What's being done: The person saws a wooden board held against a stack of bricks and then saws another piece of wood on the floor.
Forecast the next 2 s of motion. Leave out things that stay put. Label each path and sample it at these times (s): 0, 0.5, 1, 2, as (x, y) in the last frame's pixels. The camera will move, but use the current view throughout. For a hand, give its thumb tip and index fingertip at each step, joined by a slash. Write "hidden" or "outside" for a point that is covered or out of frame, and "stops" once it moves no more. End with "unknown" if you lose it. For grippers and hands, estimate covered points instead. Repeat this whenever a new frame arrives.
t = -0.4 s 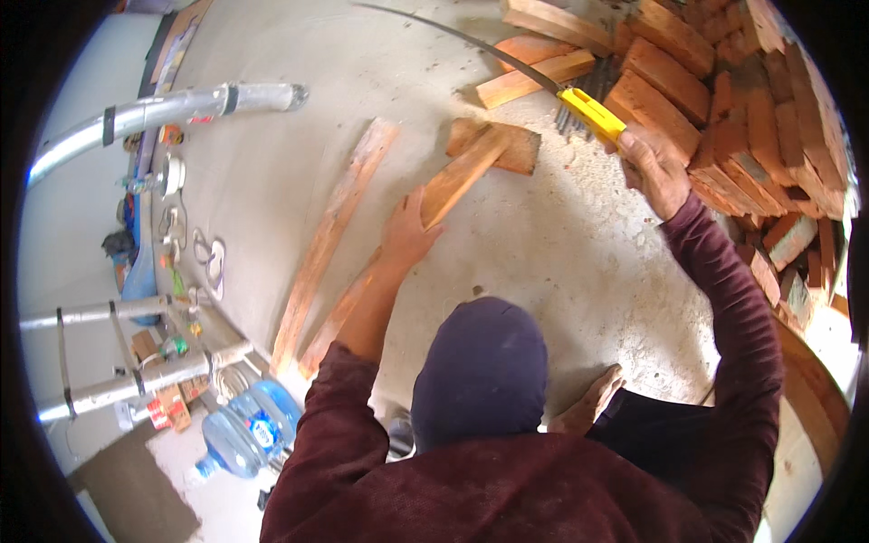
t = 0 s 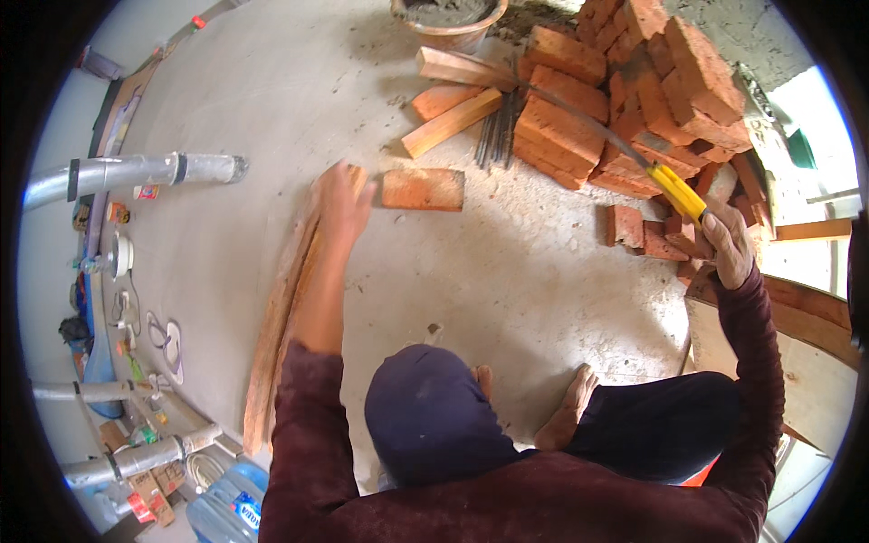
hand saw with yellow handle: (649, 168) (749, 288) (698, 396) (616, 333)
long wooden board: (304, 278) (320, 259) (337, 240) hidden
short pale wooden block: (466, 71) (466, 71) (465, 77) (594, 149)
left hand: (372, 191)/(346, 159) (414, 131)/(405, 95) (427, 102)/(417, 72) (552, 305)/(556, 269)
right hand: (708, 212)/(693, 226) (785, 347)/(762, 346) (720, 443)/(717, 439) (621, 366)/(618, 362)

